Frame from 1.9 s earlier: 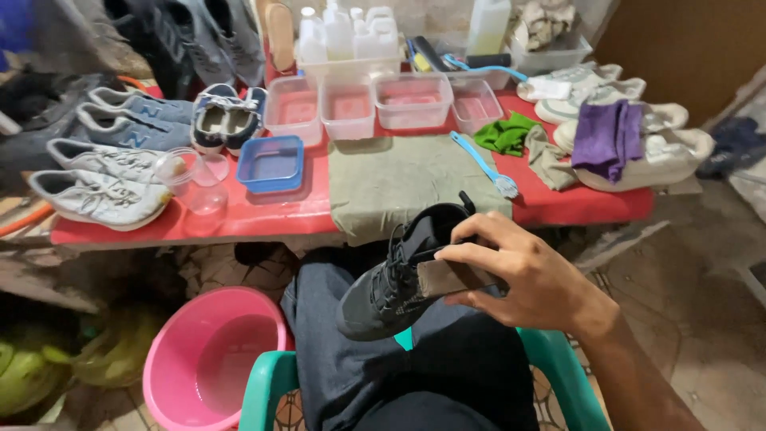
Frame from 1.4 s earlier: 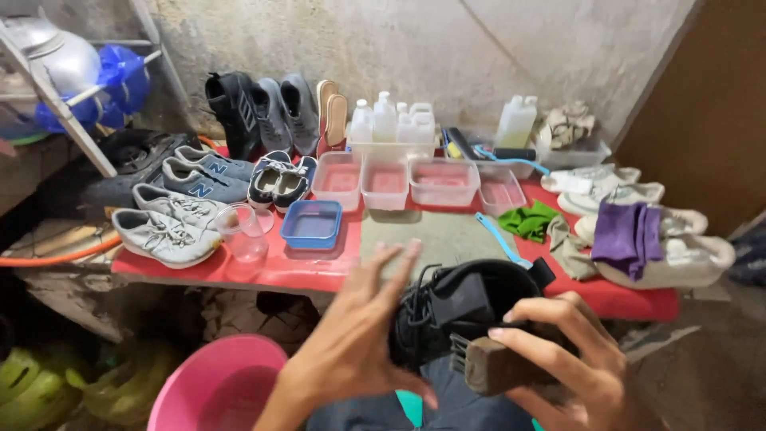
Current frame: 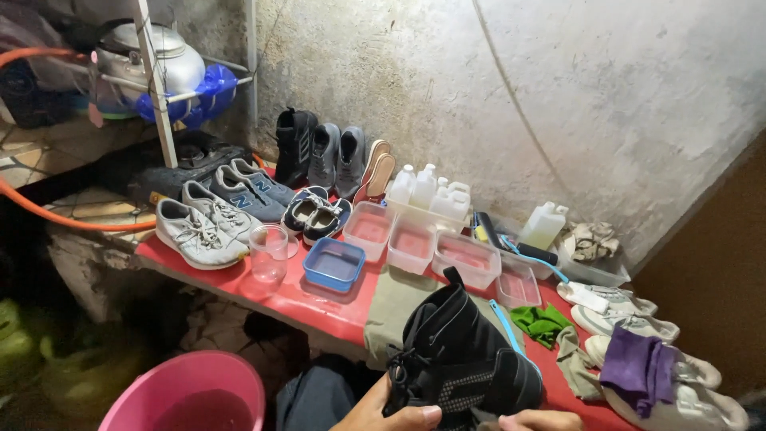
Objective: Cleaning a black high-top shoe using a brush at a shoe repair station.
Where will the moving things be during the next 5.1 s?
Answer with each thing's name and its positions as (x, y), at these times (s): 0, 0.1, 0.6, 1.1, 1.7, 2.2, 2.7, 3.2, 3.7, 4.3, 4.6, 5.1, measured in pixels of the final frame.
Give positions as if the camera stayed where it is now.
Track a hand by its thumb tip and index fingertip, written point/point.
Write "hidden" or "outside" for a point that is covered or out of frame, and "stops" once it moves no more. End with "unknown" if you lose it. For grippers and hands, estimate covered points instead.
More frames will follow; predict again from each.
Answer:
black high-top shoe: (461, 363) (460, 362) (464, 372) (465, 376) (464, 376) (453, 379) (445, 384) (438, 375) (438, 370) stops
wooden block shoe brush: (491, 425) (522, 410) outside (521, 429) outside (531, 400) outside outside (487, 406) outside outside outside
left hand: (435, 409)/(440, 359) (437, 410)/(441, 363) (445, 428)/(447, 379) outside/(443, 382) outside/(438, 381) (436, 413)/(435, 370) (427, 394)/(436, 378) (417, 377)/(428, 371) (425, 383)/(423, 367) (429, 379)/(426, 363) (432, 386)/(431, 367) (427, 382)/(428, 366)
right hand: (520, 425)/(517, 421) (522, 423)/(538, 398) outside/(519, 402) outside/(532, 408) outside/(522, 408) (518, 417)/(524, 386) outside/(478, 407) outside/(460, 422) (482, 423)/(476, 390) outside/(456, 403) outside/(464, 413) outside

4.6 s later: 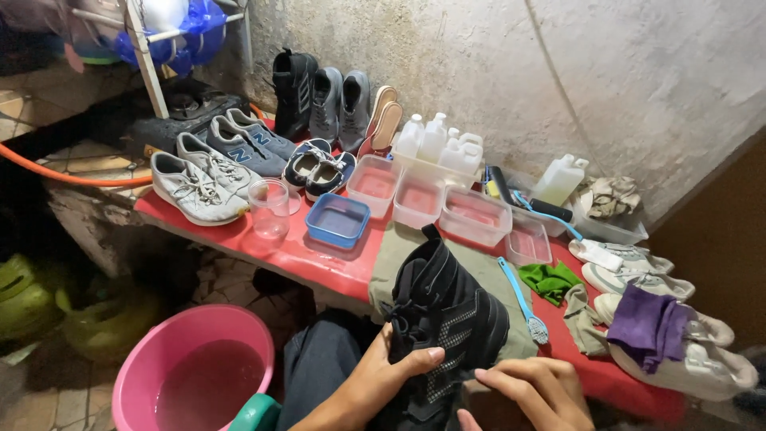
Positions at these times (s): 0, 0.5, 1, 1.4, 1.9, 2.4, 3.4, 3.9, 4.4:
black high-top shoe: (446, 330) (447, 331) (446, 331) (453, 335) (447, 338) (451, 348) (453, 346) (447, 343) (445, 340)
wooden block shoe brush: (488, 405) (472, 418) (521, 394) (541, 389) (564, 397) (591, 396) (591, 387) (586, 389) (571, 382)
left hand: (439, 350)/(438, 330) (433, 346)/(435, 329) (412, 336)/(419, 329) (440, 365)/(441, 328) (438, 363)/(435, 323) (436, 380)/(423, 315) (437, 377)/(424, 304) (436, 376)/(414, 306) (434, 368)/(420, 307)
right hand: (460, 405)/(472, 379) (460, 421)/(457, 419) (490, 396)/(508, 368) (505, 387)/(534, 356) (523, 384)/(551, 362) (564, 393)/(584, 360) (559, 380)/(569, 353) (551, 402)/(561, 360) (529, 385)/(555, 356)

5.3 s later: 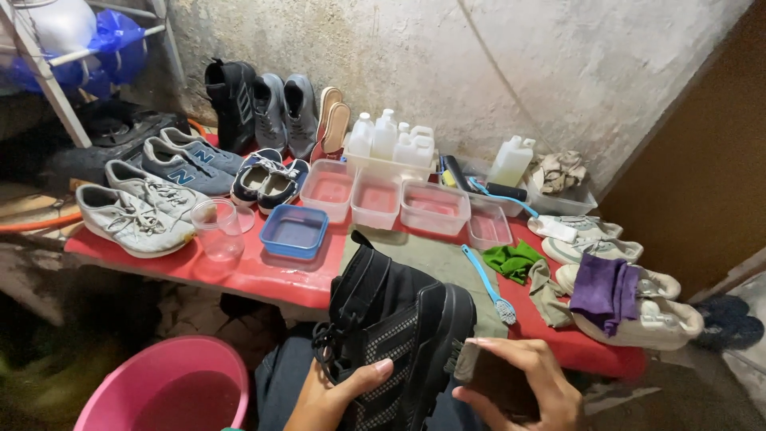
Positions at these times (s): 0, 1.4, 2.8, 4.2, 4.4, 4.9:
black high-top shoe: (395, 339) (398, 341) (392, 344) (401, 347) (401, 348) (408, 356)
wooden block shoe brush: (488, 374) (497, 375) (455, 420) (463, 393) (473, 400) (502, 346)
left hand: (385, 364)/(367, 329) (393, 373)/(383, 325) (378, 355)/(386, 329) (395, 372)/(398, 335) (397, 374)/(399, 336) (413, 398)/(400, 340)
right hand: (450, 387)/(481, 344) (461, 391)/(487, 348) (466, 402)/(440, 398) (465, 393)/(454, 363) (467, 398)/(460, 374) (483, 360)/(481, 337)

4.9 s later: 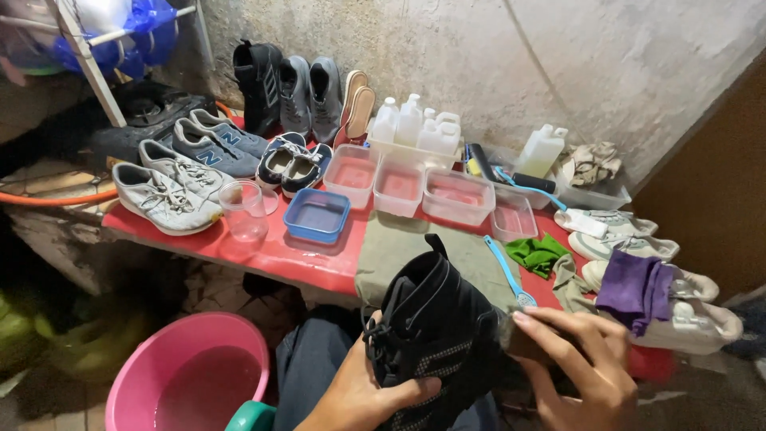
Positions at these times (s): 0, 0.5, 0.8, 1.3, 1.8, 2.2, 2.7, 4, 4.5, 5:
black high-top shoe: (431, 344) (440, 353) (443, 350) (441, 348) (423, 343) (408, 341) (399, 352) (426, 346) (420, 339) (425, 343)
wooden block shoe brush: (530, 339) (502, 385) (510, 392) (532, 368) (509, 380) (503, 361) (519, 358) (540, 346) (535, 379) (520, 364)
left hand: (436, 385)/(422, 327) (445, 406)/(435, 325) (441, 400)/(429, 316) (443, 389)/(424, 319) (401, 347)/(414, 312) (412, 345)/(425, 323) (428, 372)/(455, 357) (441, 382)/(464, 378) (433, 377)/(457, 368) (426, 377)/(455, 371)
right hand: (510, 352)/(509, 329) (503, 389)/(500, 352) (515, 386)/(509, 355) (517, 381)/(513, 351) (503, 392)/(499, 360) (490, 374)/(482, 349) (506, 367)/(502, 333) (519, 361)/(518, 323) (519, 400)/(503, 357) (510, 381)/(500, 337)

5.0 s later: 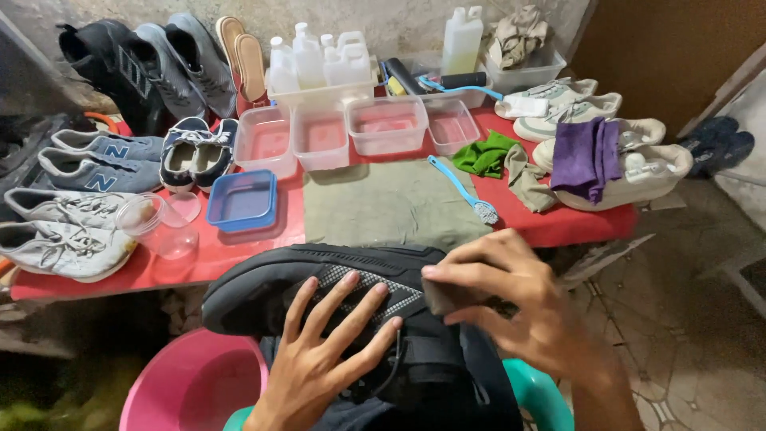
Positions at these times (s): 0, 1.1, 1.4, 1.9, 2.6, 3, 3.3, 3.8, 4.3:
black high-top shoe: (356, 308) (368, 313) (363, 315) (346, 308) (357, 297) (361, 287) (368, 296) (405, 317) (392, 325)
wooden block shoe brush: (455, 295) (465, 307) (460, 318) (471, 282) (451, 295) (455, 251) (464, 249) (448, 266) (440, 295)
left hand: (365, 342)/(395, 324) (384, 350)/(407, 339) (383, 352)/(406, 339) (353, 344)/(380, 317) (335, 310)/(339, 270) (359, 325)/(322, 263) (365, 329)/(305, 249) (392, 358)/(365, 270) (393, 366)/(366, 272)
right hand: (450, 315)/(427, 274) (464, 327)/(434, 288) (461, 325)/(437, 280) (458, 312)/(440, 266) (440, 307)/(433, 258) (438, 272)/(429, 235) (440, 273)/(430, 237) (436, 284)/(427, 245) (430, 300)/(424, 255)

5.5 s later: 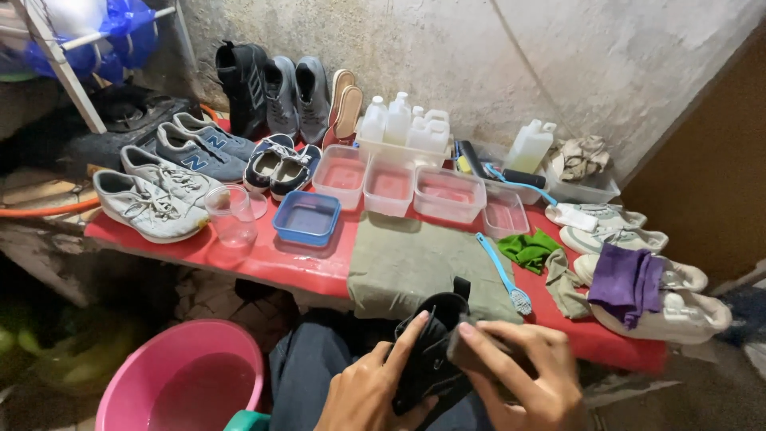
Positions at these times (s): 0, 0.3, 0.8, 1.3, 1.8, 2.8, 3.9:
black high-top shoe: (433, 359) (435, 353) (435, 359) (438, 357) (442, 356) (425, 350) (419, 337)
wooden block shoe brush: (479, 351) (500, 331) (490, 347) (523, 340) (533, 336) (487, 357) (459, 375)
left hand: (434, 406)/(424, 314) (426, 396)/(414, 300) (434, 394)/(418, 303) (427, 398)/(418, 301) (425, 384)/(411, 297) (417, 381)/(402, 298) (416, 360)/(388, 291)
right hand: (466, 357)/(461, 336) (473, 343)/(484, 316) (472, 366)/(475, 325) (502, 361)/(509, 316) (505, 354)/(510, 317) (476, 363)/(477, 324) (451, 378)/(451, 337)

